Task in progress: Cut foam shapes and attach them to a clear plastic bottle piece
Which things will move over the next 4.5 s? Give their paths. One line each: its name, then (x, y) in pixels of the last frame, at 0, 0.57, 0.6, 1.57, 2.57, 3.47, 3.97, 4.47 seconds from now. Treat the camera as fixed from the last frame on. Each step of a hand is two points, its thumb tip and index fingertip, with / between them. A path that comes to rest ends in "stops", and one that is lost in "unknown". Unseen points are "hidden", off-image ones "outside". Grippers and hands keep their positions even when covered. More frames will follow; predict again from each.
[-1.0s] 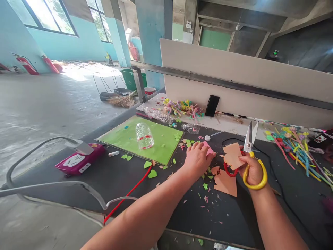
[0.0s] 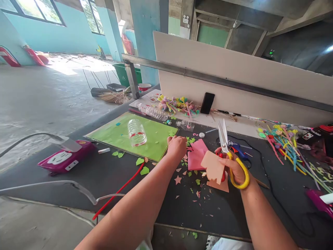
scissors with yellow and red handles: (228, 156) (223, 156) (223, 155) (210, 167) (212, 172) stops
small peach foam sheet: (213, 166) (203, 172) (204, 172) (198, 173) stops
clear plastic bottle top piece: (186, 125) (186, 125) (186, 125) (188, 125) (212, 145) (221, 139) (222, 139) (233, 138)
left hand: (184, 142)/(187, 143) (183, 136)/(186, 133) (184, 137)/(187, 133) (187, 130)/(185, 122) (212, 138)/(212, 140) unknown
right hand: (220, 159)/(217, 152) (217, 157)/(215, 151) (218, 157)/(215, 150) (210, 165)/(208, 156) (214, 156)/(223, 140) (225, 151)/(222, 143) (225, 151)/(226, 141) (236, 147)/(230, 139)

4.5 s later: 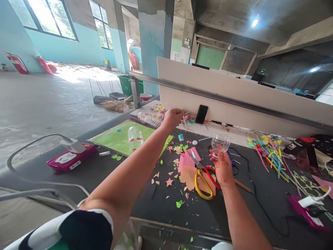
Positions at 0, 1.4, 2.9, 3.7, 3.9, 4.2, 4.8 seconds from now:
clear plastic bottle top piece: (220, 146) (199, 217) (209, 161) (209, 155) (203, 151) (200, 144) (209, 143)
left hand: (185, 113)/(185, 116) (177, 148)/(183, 139) (189, 160)/(196, 146) (181, 147)/(188, 141) (177, 144)/(182, 140) (170, 140)/(173, 139) (183, 146)/(188, 146)
right hand: (221, 152)/(216, 145) (197, 167)/(197, 158) (206, 169)/(205, 151) (201, 162)/(207, 147) (197, 158)/(201, 147) (192, 148)/(198, 141) (202, 150)/(206, 145)

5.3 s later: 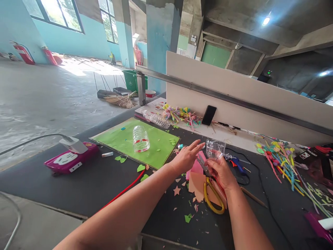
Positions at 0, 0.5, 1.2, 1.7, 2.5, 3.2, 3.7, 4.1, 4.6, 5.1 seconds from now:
clear plastic bottle top piece: (215, 151) (216, 154) (231, 149) (224, 151) (211, 155) (210, 155) (210, 154) (207, 155) (210, 168) (209, 167)
left hand: (196, 155)/(205, 145) (196, 152)/(201, 150) (189, 145)/(190, 139) (201, 149)/(201, 153) (199, 146)/(196, 148) (202, 152)/(204, 148) (203, 155)/(204, 141) (203, 151)/(199, 153) (207, 163)/(205, 165) (206, 159)/(204, 160)
right hand: (209, 160)/(210, 151) (214, 169)/(212, 157) (227, 160)/(222, 149) (218, 162)/(215, 151) (206, 166)/(208, 152) (208, 164)/(213, 145) (216, 160)/(212, 147) (209, 160)/(213, 146) (204, 167)/(209, 151) (205, 164)/(208, 154)

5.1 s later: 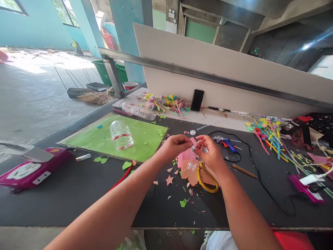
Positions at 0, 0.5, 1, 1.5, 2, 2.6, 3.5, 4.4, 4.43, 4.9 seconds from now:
left hand: (194, 144)/(193, 146) (194, 143)/(193, 145) (192, 146)/(196, 146) (191, 144)/(196, 144) (193, 145)/(191, 149) (193, 145)/(191, 148) (195, 151)/(192, 152) (194, 151)/(192, 151) (194, 151)/(192, 151) (196, 144)/(190, 145)
right hand: (194, 150)/(197, 139) (197, 148)/(199, 138) (196, 147)/(197, 143) (197, 145)/(196, 147) (196, 146)/(195, 147) (196, 146)/(195, 147) (196, 147)/(194, 148) (197, 146)/(195, 148) (197, 146)/(195, 148) (199, 145)/(196, 138)

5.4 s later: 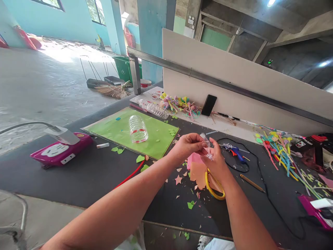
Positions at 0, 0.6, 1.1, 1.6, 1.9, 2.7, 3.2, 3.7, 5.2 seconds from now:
clear plastic bottle top piece: (208, 147) (226, 137) (216, 141) (218, 141) (213, 141) (211, 144) (218, 145) (211, 147) (214, 149)
left hand: (210, 144)/(204, 145) (193, 128)/(190, 131) (192, 135)/(196, 139) (196, 138)/(197, 142) (196, 130)/(193, 139) (195, 123)/(191, 131) (199, 126)/(198, 129) (207, 141)/(206, 143) (214, 152)/(211, 153)
right hand: (202, 155)/(209, 139) (222, 144)/(224, 138) (211, 150)/(223, 135) (217, 146)/(220, 135) (218, 149)/(217, 135) (218, 146)/(214, 136) (220, 146)/(218, 137) (211, 148)/(214, 136) (221, 149)/(219, 135)

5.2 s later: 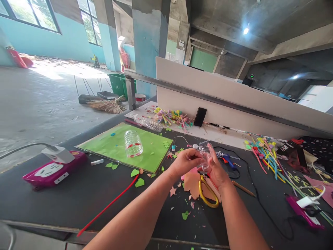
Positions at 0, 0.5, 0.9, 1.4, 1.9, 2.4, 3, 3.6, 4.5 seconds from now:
clear plastic bottle top piece: (204, 158) (212, 159) (213, 167) (215, 167) (212, 169) (213, 170) (212, 172) (210, 175) (215, 169)
left hand: (204, 160)/(202, 161) (207, 161)/(205, 162) (211, 168)/(209, 168) (213, 170)/(211, 171) (212, 165)/(207, 167) (213, 170)/(212, 170) (212, 166)/(211, 166) (213, 175)/(211, 178) (207, 167)/(212, 154)
right hand: (209, 157)/(209, 144) (215, 157)/(219, 149) (217, 163)/(219, 156) (213, 170)/(216, 158) (213, 168)/(217, 160) (214, 169)/(213, 162) (211, 170)/(210, 163) (214, 174)/(207, 166) (218, 175)/(216, 162)

